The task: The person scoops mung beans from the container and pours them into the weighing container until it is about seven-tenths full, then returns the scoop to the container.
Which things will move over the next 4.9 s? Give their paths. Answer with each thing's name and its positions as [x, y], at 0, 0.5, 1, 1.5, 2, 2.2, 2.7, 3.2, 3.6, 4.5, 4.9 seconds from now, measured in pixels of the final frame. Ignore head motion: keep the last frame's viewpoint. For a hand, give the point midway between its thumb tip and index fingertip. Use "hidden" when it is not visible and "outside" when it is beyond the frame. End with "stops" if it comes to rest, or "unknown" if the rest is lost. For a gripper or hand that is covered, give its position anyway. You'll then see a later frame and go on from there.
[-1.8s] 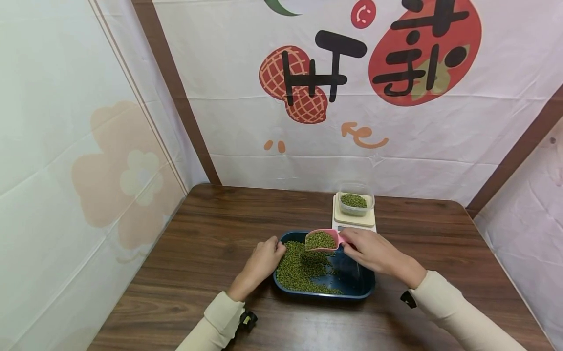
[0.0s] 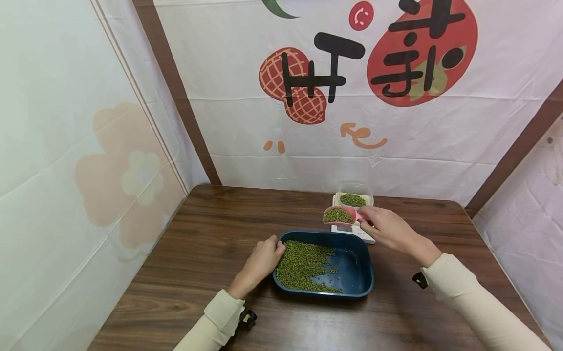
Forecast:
pink plastic scoop: [341, 215] [347, 209] [352, 204] [357, 200] [361, 198] [364, 197] [367, 195] [371, 195] stops
right hand: [346, 218] [353, 214] [358, 210] [362, 207] [366, 204] [368, 203] [371, 202] stops

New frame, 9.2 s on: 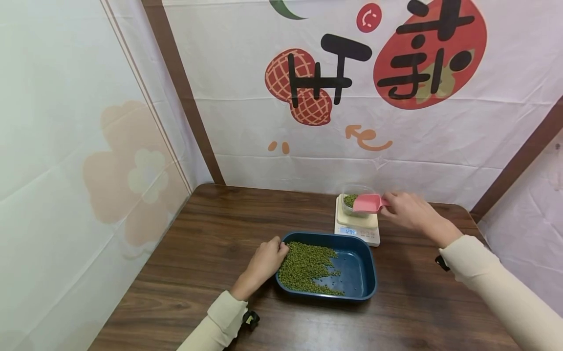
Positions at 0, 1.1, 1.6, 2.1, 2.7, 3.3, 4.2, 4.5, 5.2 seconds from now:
pink plastic scoop: [368, 203] [355, 225] [353, 235] [355, 246] [354, 249] [349, 247] [341, 252] [338, 250] [331, 251]
right hand: [372, 208] [364, 228] [360, 238] [359, 245] [355, 248] [350, 245] [343, 250] [340, 248] [331, 249]

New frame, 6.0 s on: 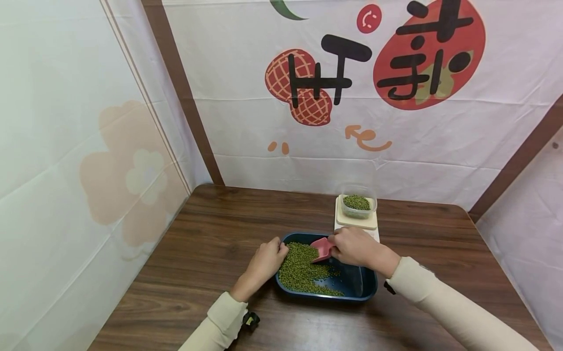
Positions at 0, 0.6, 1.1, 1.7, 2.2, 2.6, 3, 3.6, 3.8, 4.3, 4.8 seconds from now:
pink plastic scoop: [322, 250] [318, 250] [314, 250] [311, 250] [308, 250] [305, 250] [303, 250] stops
right hand: [324, 248] [319, 249] [316, 250] [312, 249] [309, 249] [305, 250] stops

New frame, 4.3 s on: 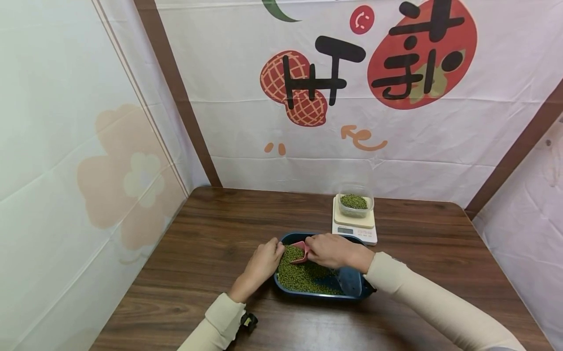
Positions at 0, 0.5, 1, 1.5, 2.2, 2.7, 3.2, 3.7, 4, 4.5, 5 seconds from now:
pink plastic scoop: [297, 252] [297, 249] [301, 247] [306, 244] [314, 238] [322, 229] [332, 232] [337, 222] [342, 218] [350, 212] [353, 203]
right hand: [299, 253] [301, 250] [308, 248] [313, 247] [321, 241] [328, 233] [339, 236] [344, 228] [348, 224] [355, 219] [357, 210]

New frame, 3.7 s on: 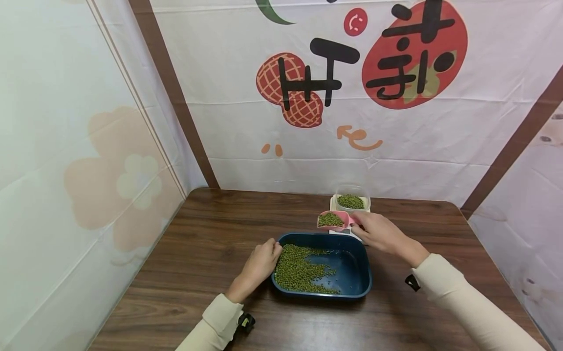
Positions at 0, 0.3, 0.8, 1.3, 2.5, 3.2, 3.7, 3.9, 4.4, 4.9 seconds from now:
pink plastic scoop: [334, 220] [339, 217] [346, 211] [349, 202] [361, 200] [365, 198] stops
right hand: [341, 226] [344, 223] [351, 218] [354, 208] [366, 206] [368, 205] stops

